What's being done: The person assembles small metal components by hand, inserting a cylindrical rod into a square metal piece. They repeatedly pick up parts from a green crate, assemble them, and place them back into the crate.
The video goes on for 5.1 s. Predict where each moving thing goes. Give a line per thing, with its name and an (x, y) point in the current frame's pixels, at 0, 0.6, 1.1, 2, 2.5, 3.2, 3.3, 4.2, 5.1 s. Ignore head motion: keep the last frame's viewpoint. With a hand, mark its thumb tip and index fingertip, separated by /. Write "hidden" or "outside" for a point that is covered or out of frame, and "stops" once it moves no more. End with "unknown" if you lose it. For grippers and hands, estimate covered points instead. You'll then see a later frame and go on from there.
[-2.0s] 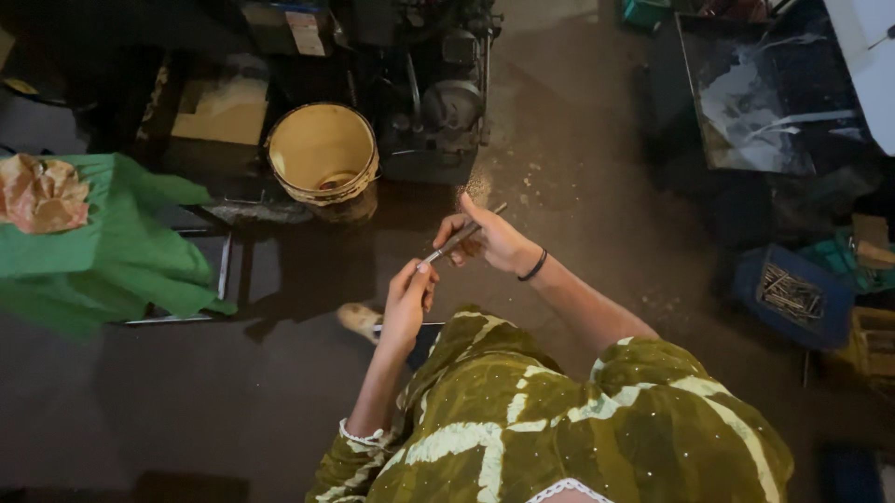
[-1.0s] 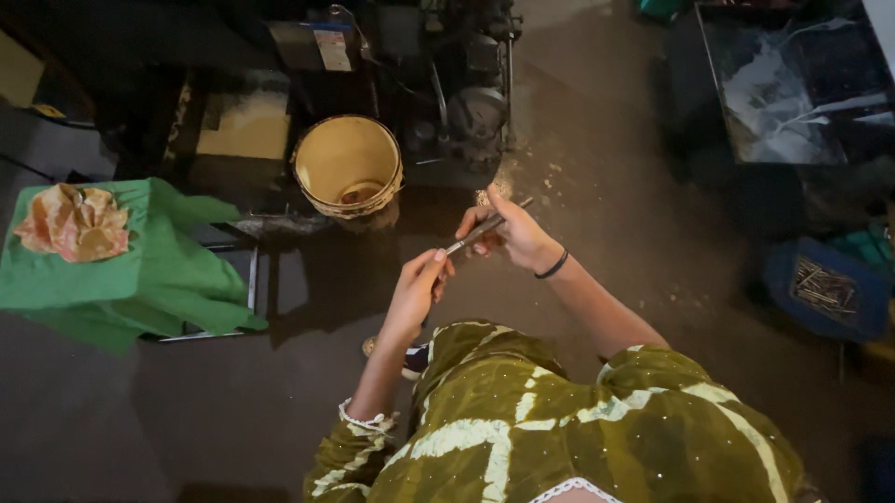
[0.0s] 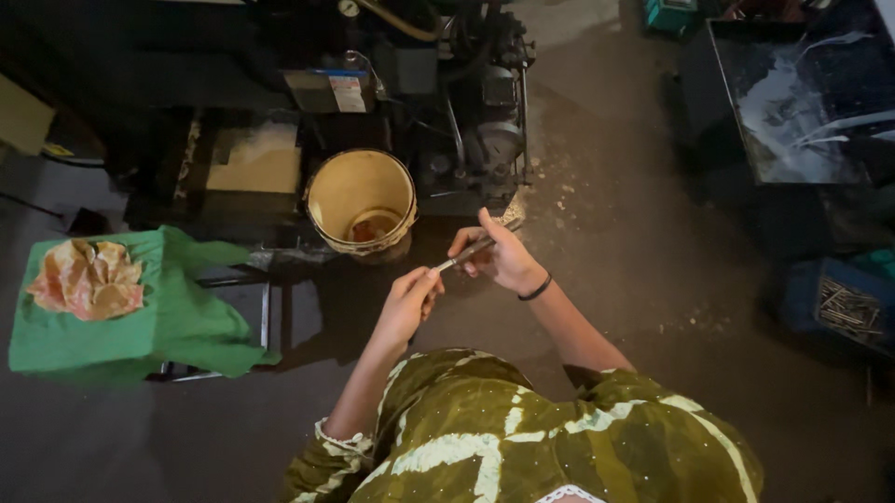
cylindrical metal rod: (478, 247) (557, 297) (573, 328) outside outside outside outside outside outside
flat black square piece: hidden (507, 370) (531, 405) outside outside outside outside outside outside
left hand: (433, 273)/(439, 294) (511, 322)/(523, 342) (523, 356)/(540, 379) outside outside outside outside outside outside
right hand: (488, 210)/(458, 256) (564, 259)/(534, 305) (575, 291)/(545, 335) outside outside outside outside outside outside

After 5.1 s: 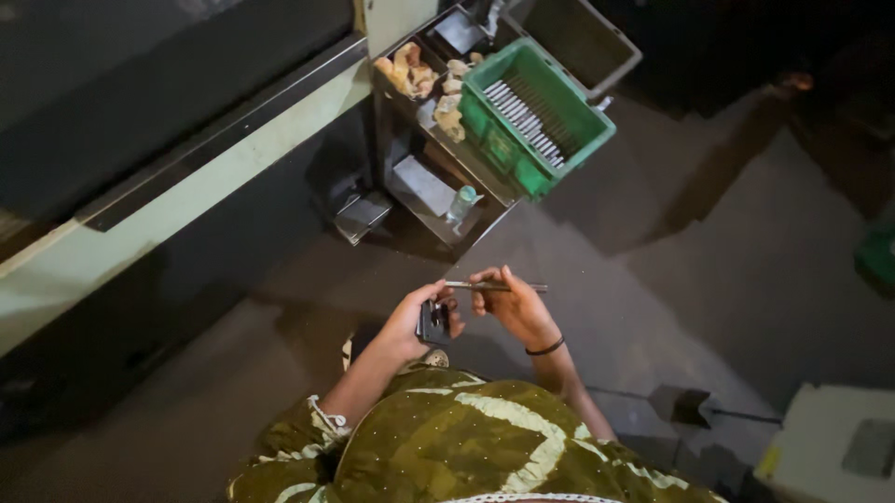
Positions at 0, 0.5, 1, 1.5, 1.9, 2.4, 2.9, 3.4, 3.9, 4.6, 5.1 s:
cylindrical metal rod: (495, 286) (476, 210) (422, 113) (343, 103) (395, 133) (464, 171) (378, 229) (176, 423) outside outside outside
flat black square piece: (434, 321) (411, 237) (364, 143) (311, 171) (376, 196) (456, 231) (391, 303) outside outside outside outside
left hand: (438, 281)/(444, 294) (429, 199)/(432, 216) (378, 110)/(383, 135) (300, 131)/(318, 153) (356, 161)/(372, 178) (438, 200)/(452, 217) (364, 274)/(375, 283) (196, 487)/(191, 481) outside outside outside
right hand: (508, 267)/(475, 281) (490, 189)/(456, 204) (425, 92)/(395, 105) (343, 75)/(323, 117) (387, 113)/(376, 150) (453, 154)/(449, 188) (371, 226)/(364, 244) (173, 414)/(174, 441) outside outside outside

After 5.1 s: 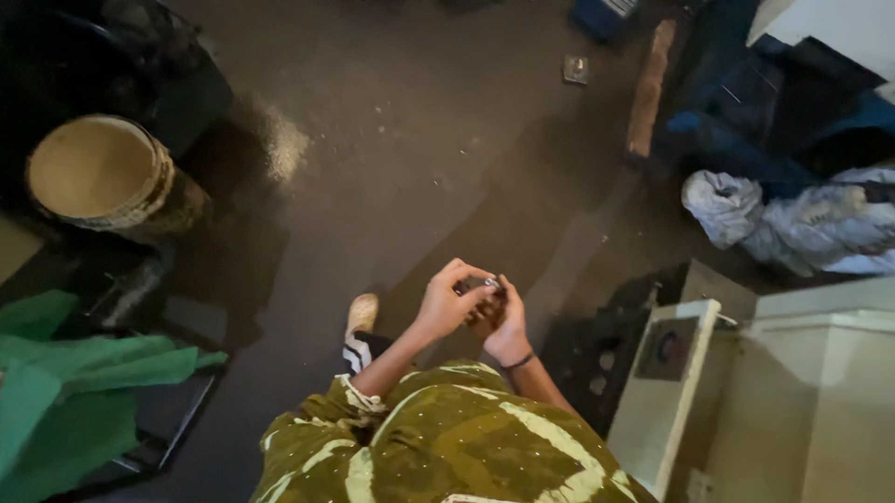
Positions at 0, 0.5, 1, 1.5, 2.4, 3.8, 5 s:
cylindrical metal rod: (492, 286) (472, 188) (401, 134) (376, 135) (375, 138) (385, 141) (412, 126)
flat black square piece: (466, 286) (446, 175) (364, 119) (341, 121) (341, 124) (352, 129) (358, 132)
left hand: (490, 291)/(489, 278) (464, 180)/(462, 172) (385, 122)/(382, 115) (362, 122)/(358, 116) (361, 126)/(358, 119) (369, 127)/(376, 120) (378, 105)/(395, 97)
right hand: (505, 280)/(489, 288) (483, 189)/(466, 190) (419, 135)/(405, 143) (392, 139)/(378, 146) (389, 143)/(378, 149) (405, 143)/(387, 149) (434, 140)/(412, 133)

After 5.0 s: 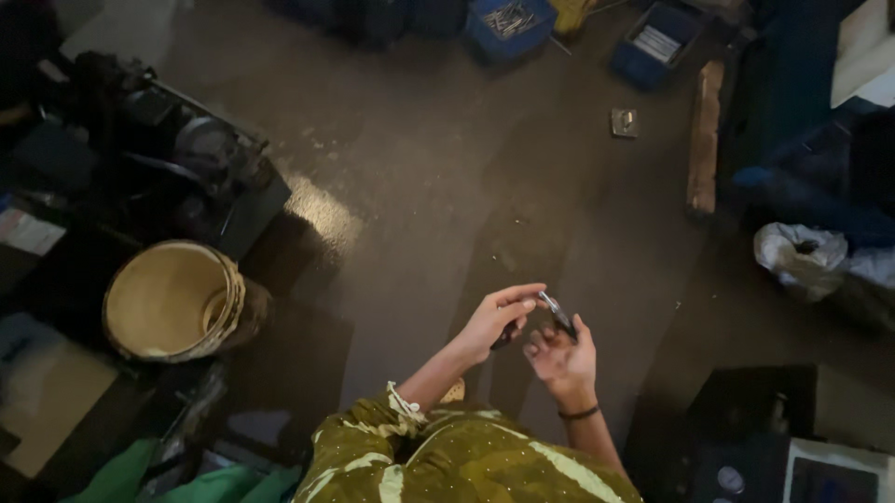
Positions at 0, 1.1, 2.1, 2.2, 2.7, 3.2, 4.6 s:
cylindrical metal rod: (559, 316) outside outside outside outside outside outside
flat black square piece: (505, 334) outside outside outside outside outside outside
left hand: (529, 306)/(542, 289) outside outside outside outside outside outside
right hand: (576, 318)/(551, 313) outside outside outside outside outside outside

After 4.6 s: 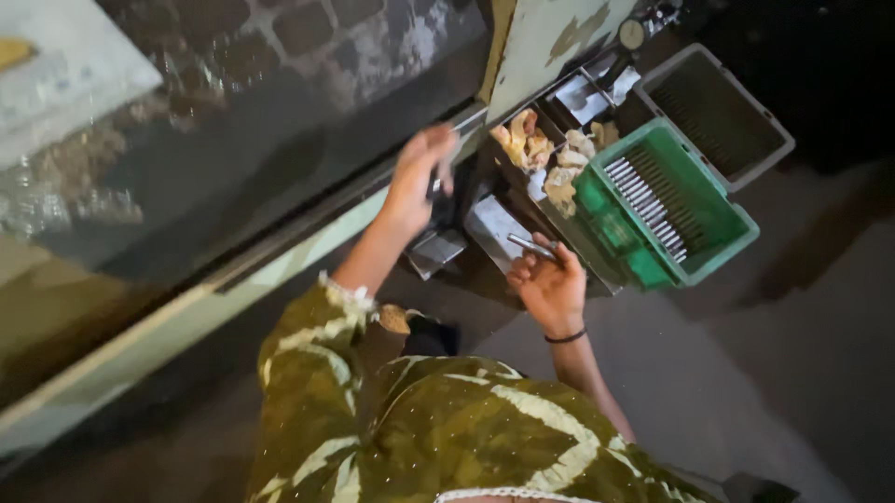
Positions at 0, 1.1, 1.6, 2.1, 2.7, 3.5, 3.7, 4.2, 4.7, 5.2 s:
cylindrical metal rod: (536, 249) (475, 164) (459, 169) (397, 161) (315, 104) (226, 42) (214, 42) (213, 37) (210, 42) (204, 48)
cylindrical metal rod: hidden hidden hidden hidden hidden (241, 64) (223, 56) (240, 53) (230, 55) (229, 61)
flat black square piece: (435, 184) outside hidden hidden (73, 189) stops
gray sliding machine door with bar handle: (238, 119) (212, 113) (174, 223) (103, 233) (0, 247) outside outside outside outside outside
left hand: (449, 143)/(447, 137) outside (292, 54)/(280, 66) unknown
right hand: (562, 248)/(538, 240) (501, 157)/(475, 155) (478, 150)/(456, 159) (395, 150)/(383, 159) (198, 35)/(201, 55) (235, 20)/(222, 33) (211, 18)/(205, 42) (212, 48)/(223, 35) (221, 61)/(215, 39) (219, 67)/(211, 42)

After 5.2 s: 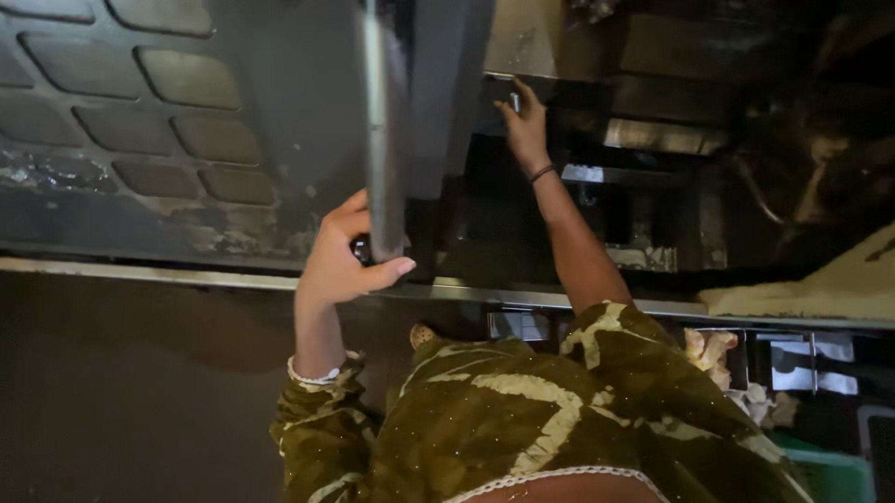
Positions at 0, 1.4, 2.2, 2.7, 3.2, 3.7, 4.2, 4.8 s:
cylindrical metal rod: (515, 103) (761, 388) (800, 406) outside outside outside (731, 450) (587, 458)
flat black square piece: (362, 249) hidden (768, 223) (648, 451) (658, 493) (670, 480) (644, 444) (553, 452)
gray sliding machine door with bar handle: (203, 147) (329, 149) (445, 144) (464, 182) stops
left hand: (405, 265)/(397, 242) (660, 234)/(639, 222) (802, 233)/(788, 209) (678, 436)/(673, 436) (686, 475)/(681, 489) (697, 464)/(694, 489) (678, 436)/(675, 436) (568, 483)/(577, 426)
right hand: (501, 103)/(513, 76) (745, 357)/(774, 352) (787, 390)/(851, 377) outside outside outside (726, 455)/(734, 442) (598, 477)/(596, 458)

